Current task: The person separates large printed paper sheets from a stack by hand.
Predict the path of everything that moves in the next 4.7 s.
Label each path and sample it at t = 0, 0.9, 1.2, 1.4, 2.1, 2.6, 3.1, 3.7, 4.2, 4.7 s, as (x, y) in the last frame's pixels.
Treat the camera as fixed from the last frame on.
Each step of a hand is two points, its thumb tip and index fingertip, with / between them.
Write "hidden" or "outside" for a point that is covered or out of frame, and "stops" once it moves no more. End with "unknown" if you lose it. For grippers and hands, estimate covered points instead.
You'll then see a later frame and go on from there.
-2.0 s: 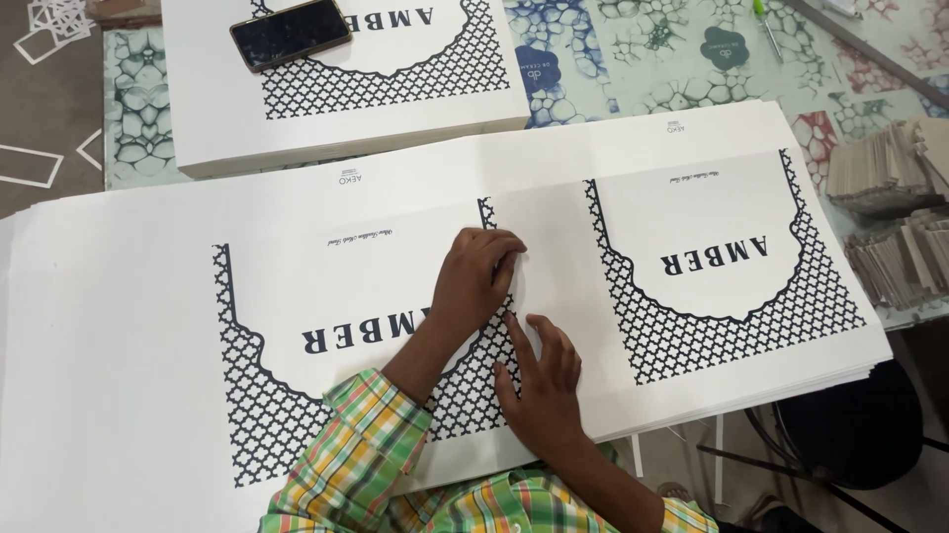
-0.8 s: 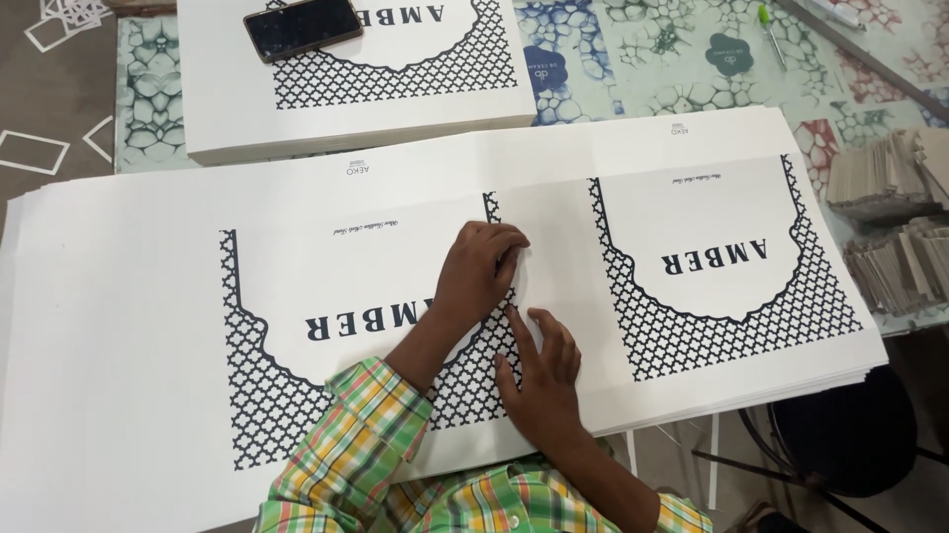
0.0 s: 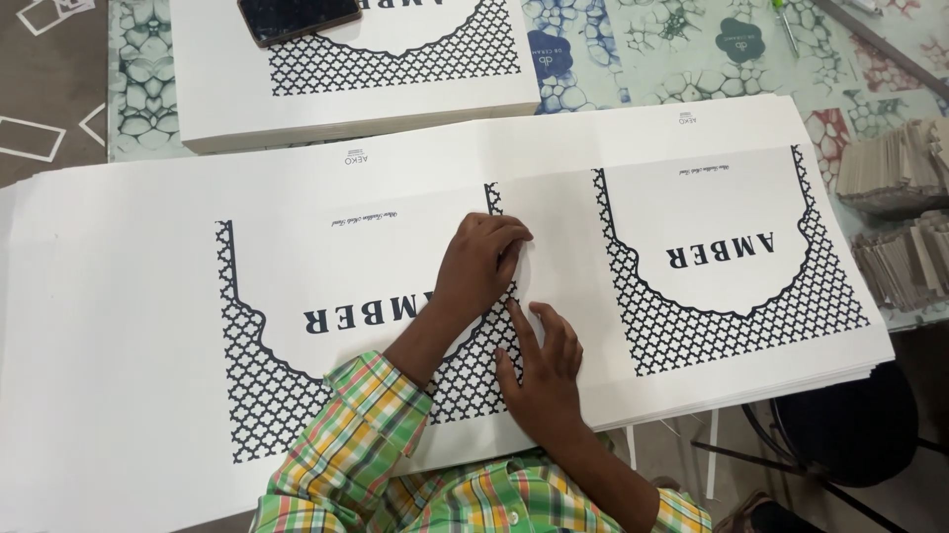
right hand: (502, 356)/(512, 306) (502, 351)/(514, 302) (500, 353)/(510, 304) (500, 349)/(511, 302) (489, 347)/(499, 301) (489, 346)/(499, 298) (490, 346)/(498, 300) (487, 362)/(498, 313) (486, 363)/(491, 318) (486, 362)/(491, 317)

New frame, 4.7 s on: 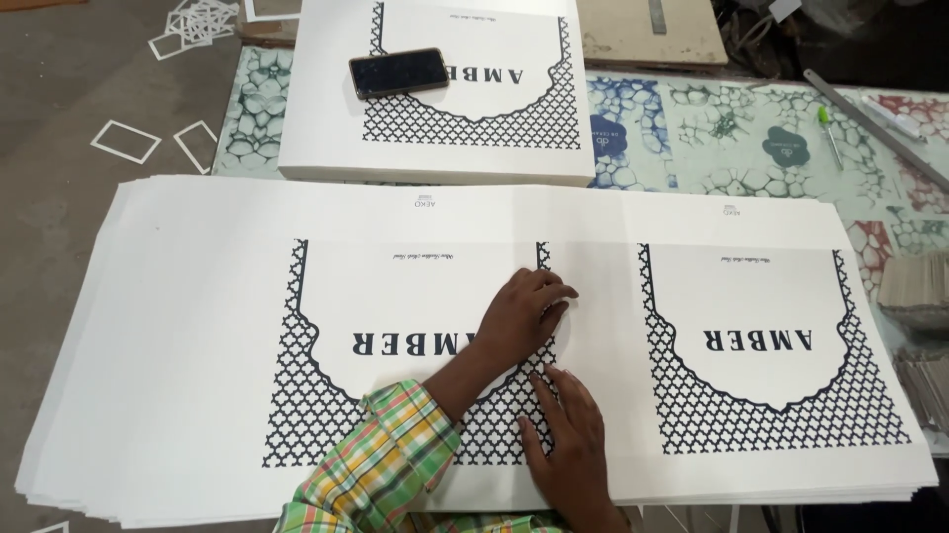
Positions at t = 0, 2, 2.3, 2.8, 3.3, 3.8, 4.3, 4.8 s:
white AMBER printed sheet: (439, 71) hidden (735, 160) (749, 358) (737, 362) (732, 362) (730, 353) (723, 357)
left hand: (562, 308)/(571, 296) (561, 294)/(559, 280) (564, 300)/(565, 267) (552, 298)/(557, 265) stops

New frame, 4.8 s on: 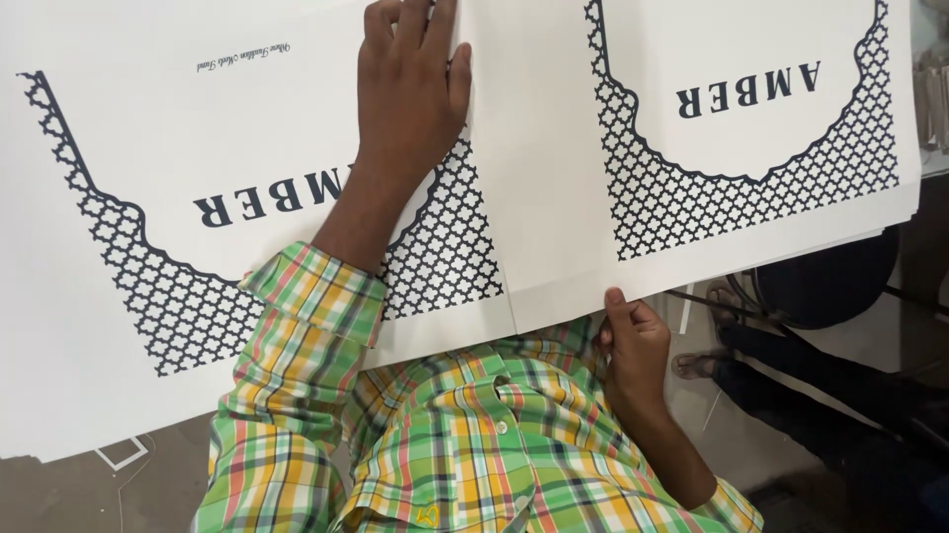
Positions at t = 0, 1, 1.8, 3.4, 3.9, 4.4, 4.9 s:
white AMBER printed sheet: (690, 101) (690, 92) (700, 100) (721, 79) stops
white AMBER printed sheet: hidden hidden hidden outside outside outside (252, 168)
right hand: (616, 294)/(607, 322) (519, 329)/(520, 297) (521, 334)/(520, 299) (506, 249)/(528, 242) (507, 253)/(528, 244) (512, 251)/(535, 246) (544, 221)/(568, 153)

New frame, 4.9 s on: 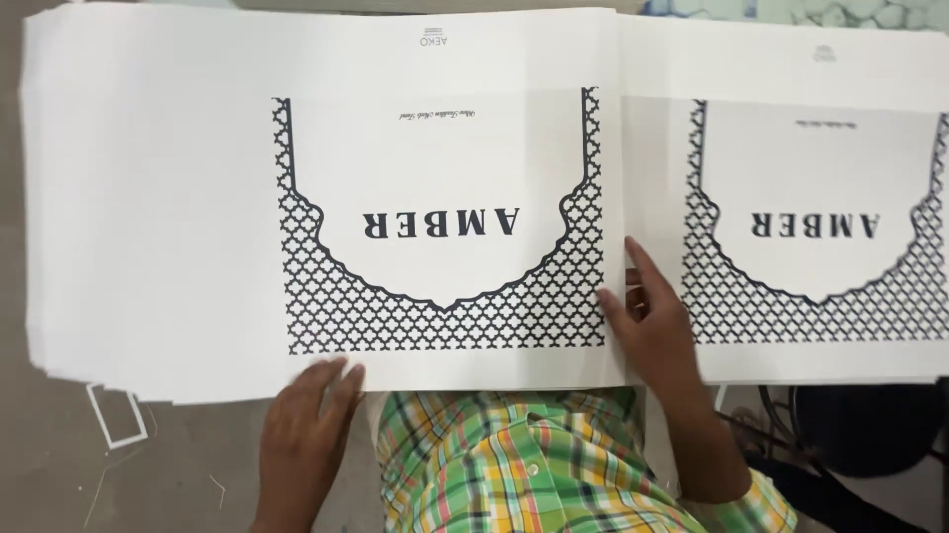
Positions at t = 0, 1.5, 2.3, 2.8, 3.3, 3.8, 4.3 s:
left hand: (353, 399)/(353, 369) (598, 59)/outside (589, 50)/outside (587, 38)/outside (582, 23)/outside (571, 25)/outside outside
right hand: (599, 294)/(628, 239) (536, 323)/(576, 259) (541, 388)/(544, 311) (532, 387)/(545, 311) (532, 384)/(545, 308) (535, 384)/(541, 309) (533, 375)/(539, 300)

